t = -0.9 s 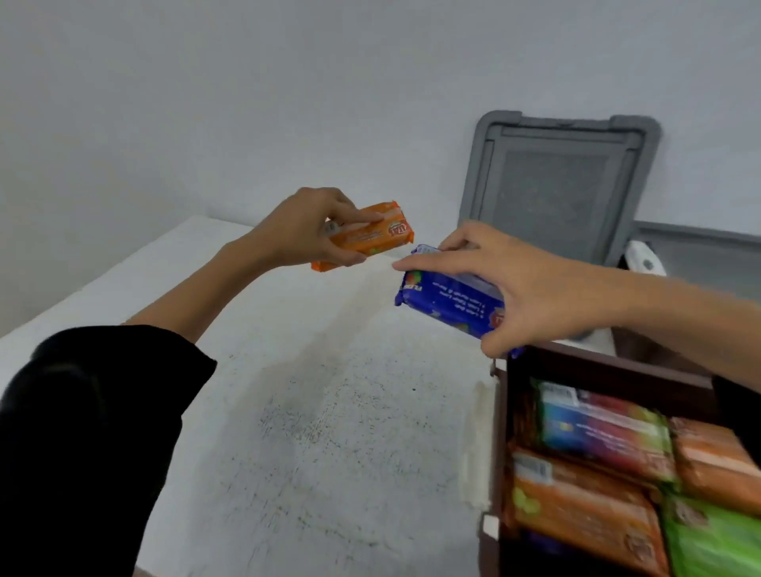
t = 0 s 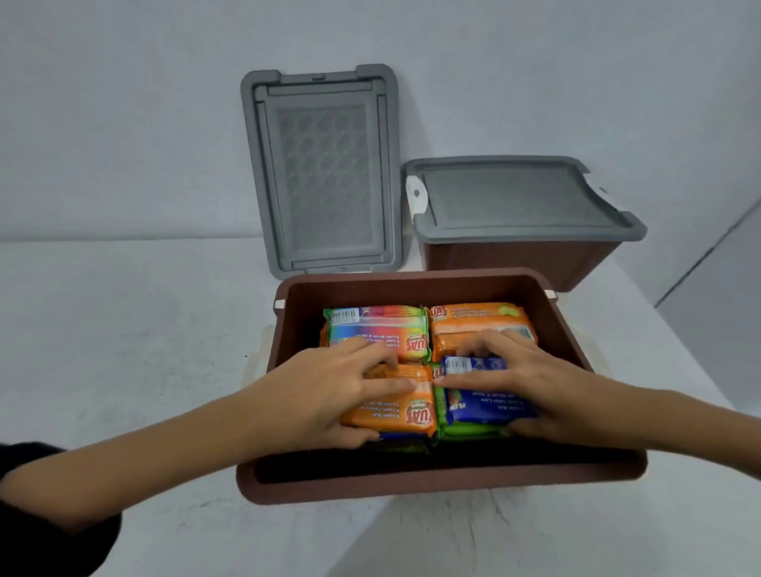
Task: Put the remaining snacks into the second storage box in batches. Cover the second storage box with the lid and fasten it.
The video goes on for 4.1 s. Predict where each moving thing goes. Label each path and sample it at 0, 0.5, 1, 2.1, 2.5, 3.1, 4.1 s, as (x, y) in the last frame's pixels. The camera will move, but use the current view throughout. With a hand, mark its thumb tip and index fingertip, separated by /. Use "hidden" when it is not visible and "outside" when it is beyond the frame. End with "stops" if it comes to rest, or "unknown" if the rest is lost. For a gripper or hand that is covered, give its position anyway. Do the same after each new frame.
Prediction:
gray plastic box lid: (325, 174) (325, 174) (325, 174) (307, 32) (402, 250) (434, 381) (428, 355)
left hand: (382, 441)/(415, 385) (403, 411)/(429, 350) (344, 188)/(337, 129) (293, 53)/outside (372, 218)/(316, 119) (408, 347)/(369, 282) (385, 373)/(341, 308)
right hand: (489, 427)/(426, 376) (462, 426)/(415, 363) (387, 213)/(375, 153) (368, 88)/outside (430, 242)/(454, 122) (477, 368)/(492, 290) (487, 317)/(490, 247)

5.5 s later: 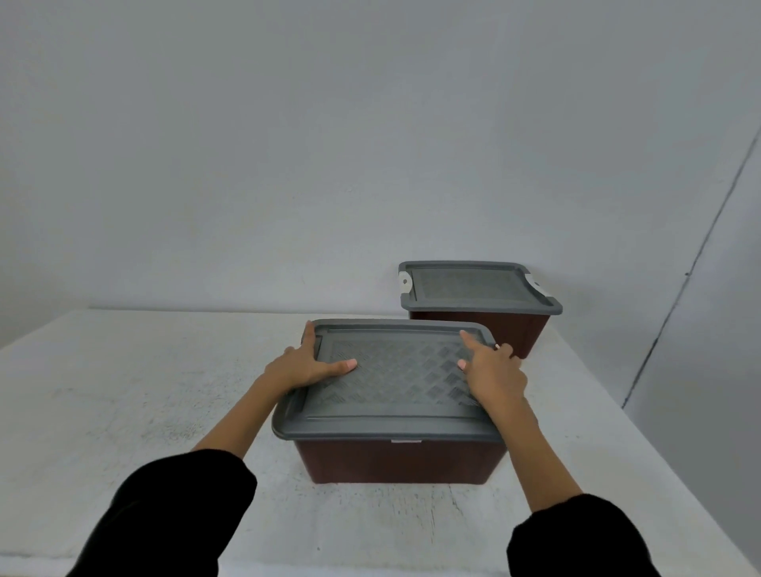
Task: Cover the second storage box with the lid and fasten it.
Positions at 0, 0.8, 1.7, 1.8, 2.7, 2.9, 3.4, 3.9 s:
gray plastic box lid: (398, 374) (401, 374) (404, 376) (403, 376) (302, 383) (301, 385) (281, 381) (294, 335)
brown storage box: (400, 450) (400, 450) (404, 452) (404, 451) (297, 464) (291, 467) (277, 465) (295, 401)
left hand: (367, 362)/(315, 319) (357, 358)/(349, 315) (330, 342)/(340, 324) (330, 341)/(334, 327) (227, 351)/(239, 332) (223, 352)/(232, 330) (274, 397)/(277, 363) (289, 344)/(292, 327)
right hand: (465, 357)/(466, 327) (426, 367)/(445, 338) (475, 347)/(472, 326) (474, 349)/(472, 326) (355, 367)/(370, 338) (350, 364)/(369, 337) (290, 384)/(305, 367) (311, 328)/(319, 351)

